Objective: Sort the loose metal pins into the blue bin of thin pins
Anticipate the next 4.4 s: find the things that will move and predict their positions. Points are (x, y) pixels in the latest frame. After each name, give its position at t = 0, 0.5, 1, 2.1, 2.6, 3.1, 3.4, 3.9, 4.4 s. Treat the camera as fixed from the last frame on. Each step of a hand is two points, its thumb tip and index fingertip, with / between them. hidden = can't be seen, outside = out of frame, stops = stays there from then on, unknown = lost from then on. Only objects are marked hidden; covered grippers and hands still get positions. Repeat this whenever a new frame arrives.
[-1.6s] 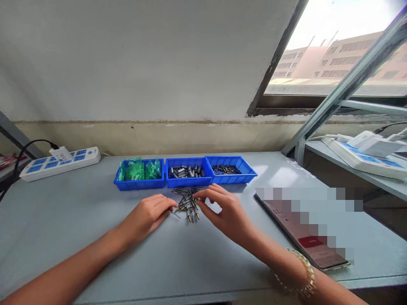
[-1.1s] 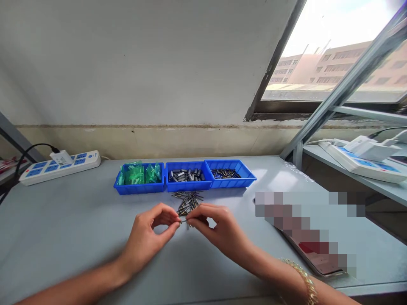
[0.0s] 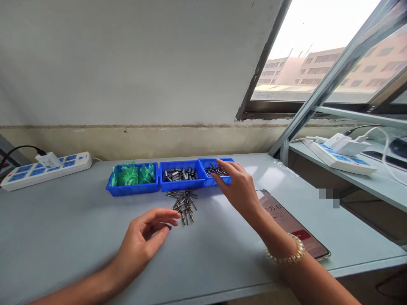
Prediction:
thin metal pin: hidden (194, 196) (192, 197) (188, 207) hidden hidden hidden hidden hidden
thin metal pin: hidden hidden hidden hidden (198, 197) (191, 205) (179, 229) (182, 225) (211, 175)
left hand: (169, 228)/(179, 219) (167, 229)/(177, 222) (168, 224)/(172, 215) (171, 233)/(179, 223) (166, 229)/(175, 222) (170, 226)/(175, 218) (182, 236)/(186, 235) (172, 235)/(181, 229) (169, 233)/(178, 226)
right hand: (215, 173)/(211, 166) (197, 196)/(194, 199) (198, 200)/(195, 204) (193, 207)/(189, 210) (201, 198)/(201, 202) (198, 206)/(195, 211) (181, 230)/(179, 238) (186, 224)/(183, 230) (211, 181)/(205, 176)

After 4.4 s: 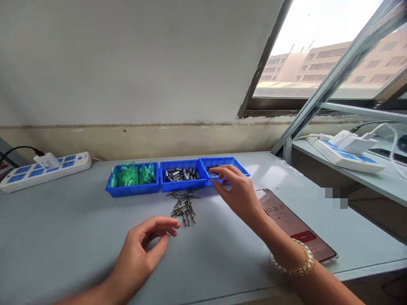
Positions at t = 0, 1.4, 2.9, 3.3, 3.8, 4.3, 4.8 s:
thin metal pin: hidden hidden (178, 226) (178, 239) (196, 188) hidden hidden
thin metal pin: hidden hidden hidden hidden hidden (193, 194) (192, 206)
left hand: (170, 235)/(179, 228) (173, 237)/(180, 225) (176, 230)/(179, 227) (183, 242)/(188, 240) (169, 236)/(178, 225) (169, 233)/(177, 228) (170, 225)/(174, 214)
right hand: (213, 180)/(207, 176) (186, 223)/(184, 228) (185, 222)/(184, 231) (180, 234)/(177, 242) (203, 191)/(197, 191) (197, 195)/(192, 196) (197, 207)/(195, 212)

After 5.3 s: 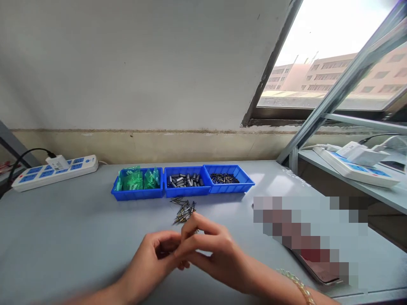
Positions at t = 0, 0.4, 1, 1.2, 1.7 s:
thin metal pin: (189, 219) (183, 226) hidden hidden hidden
left hand: (196, 254)/(192, 259) (176, 240)/(182, 225) (172, 239)/(178, 220) (172, 239)/(178, 224) (170, 234)/(176, 224)
right hand: (181, 251)/(175, 261) (189, 227)/(188, 233) (209, 194)/(202, 193) (202, 206)/(191, 206) (201, 202)/(199, 205)

